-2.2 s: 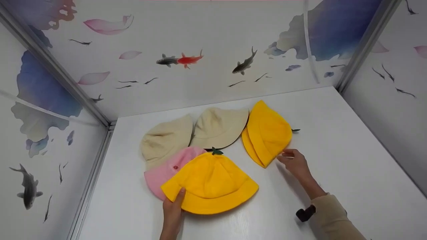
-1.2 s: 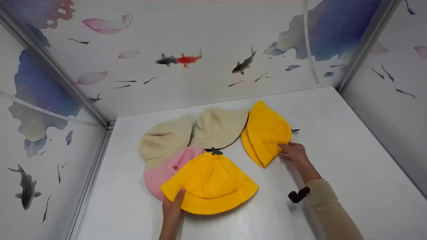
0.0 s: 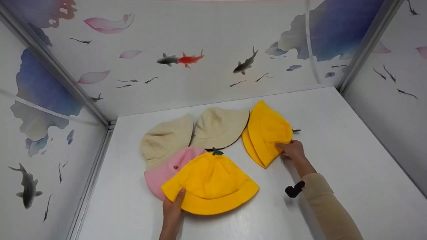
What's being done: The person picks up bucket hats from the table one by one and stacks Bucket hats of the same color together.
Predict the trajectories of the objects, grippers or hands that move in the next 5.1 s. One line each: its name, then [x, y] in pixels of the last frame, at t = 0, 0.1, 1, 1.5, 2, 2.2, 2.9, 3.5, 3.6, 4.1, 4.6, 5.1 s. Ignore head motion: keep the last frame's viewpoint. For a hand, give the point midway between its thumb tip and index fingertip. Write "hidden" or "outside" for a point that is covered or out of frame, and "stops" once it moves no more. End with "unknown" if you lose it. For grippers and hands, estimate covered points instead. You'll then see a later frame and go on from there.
yellow bucket hat with sprout and cord: [268, 133] [268, 133] [269, 134] [273, 136] [276, 137] [277, 136] [281, 133] [281, 127] [282, 126] [282, 123] [275, 124] [263, 131]
right hand: [284, 144] [283, 144] [283, 140] [288, 138] [293, 138] [294, 136] [298, 135] [297, 130] [297, 129] [298, 125] [292, 126] [282, 133]

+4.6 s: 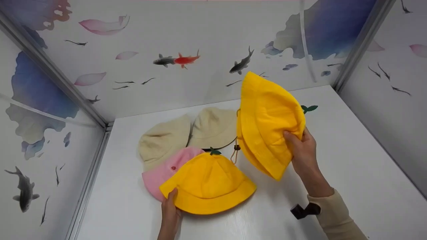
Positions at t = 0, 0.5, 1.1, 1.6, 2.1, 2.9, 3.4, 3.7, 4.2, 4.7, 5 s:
yellow bucket hat with sprout: [209, 183] [208, 184] [204, 188] [194, 194] [190, 200] [202, 211] [212, 215] stops
yellow bucket hat with sprout and cord: [271, 123] [259, 130] [236, 141] [220, 155] [212, 166] [213, 179] [210, 182] stops
right hand: [288, 125] [278, 131] [259, 143] [244, 151] [234, 156] [226, 163] [221, 167] [221, 166] [228, 166] [237, 175] [238, 175]

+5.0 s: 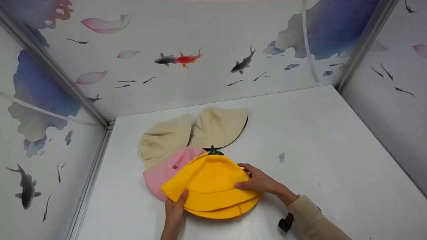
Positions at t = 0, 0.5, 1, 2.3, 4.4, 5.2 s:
yellow bucket hat with sprout: [215, 215] [218, 217] [227, 217] [235, 209] [273, 164] [276, 157]
yellow bucket hat with sprout and cord: [212, 183] [215, 184] [223, 183] [232, 175] [285, 145] [287, 138]
left hand: [187, 183] [188, 183] [194, 181] [198, 173] [152, 161] [152, 164]
right hand: [239, 174] [241, 178] [244, 178] [256, 172] [304, 151] [310, 148]

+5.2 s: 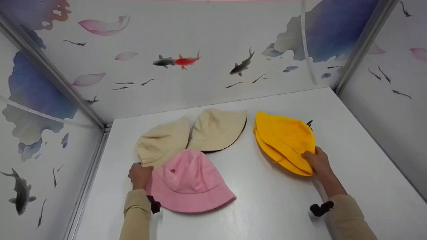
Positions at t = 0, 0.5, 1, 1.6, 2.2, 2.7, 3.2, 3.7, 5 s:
beige bucket hat: [162, 141] [155, 144] [151, 143] [153, 143] [153, 142] [158, 142] [173, 140] [194, 144] [238, 164]
left hand: [151, 167] [141, 160] [141, 155] [143, 149] [147, 141] [154, 138] [169, 137] [189, 141] [221, 164]
right hand: [309, 150] [308, 153] [306, 153] [315, 150] [311, 146] [294, 148] [272, 156] [254, 167] [273, 151]

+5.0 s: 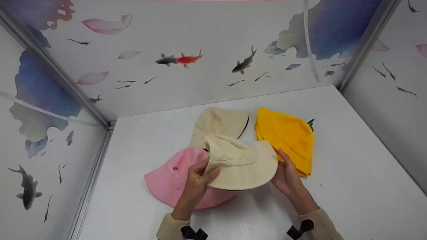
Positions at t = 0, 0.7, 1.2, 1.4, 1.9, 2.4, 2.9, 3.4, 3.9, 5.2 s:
beige bucket hat: [240, 162] [235, 170] [229, 172] [228, 173] [230, 179] [230, 181] stops
left hand: [222, 162] [204, 172] [198, 177] [200, 176] [200, 184] [203, 187] stops
right hand: [274, 149] [273, 156] [269, 163] [269, 165] [270, 171] [267, 170] [269, 172] [265, 171] [264, 164] [249, 136]

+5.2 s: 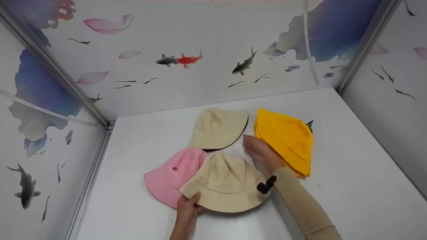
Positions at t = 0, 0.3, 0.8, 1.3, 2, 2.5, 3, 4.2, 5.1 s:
beige bucket hat with dark lining: [219, 129] [219, 129] [219, 129] [218, 128] [220, 129] [221, 130] [223, 129] [237, 126] [232, 139]
left hand: [203, 189] [202, 189] [203, 189] [203, 189] [202, 189] [201, 189] [202, 189] [201, 187] [193, 181]
right hand: [248, 137] [244, 135] [243, 135] [241, 138] [241, 135] [242, 134] [243, 130] [245, 128] [239, 139]

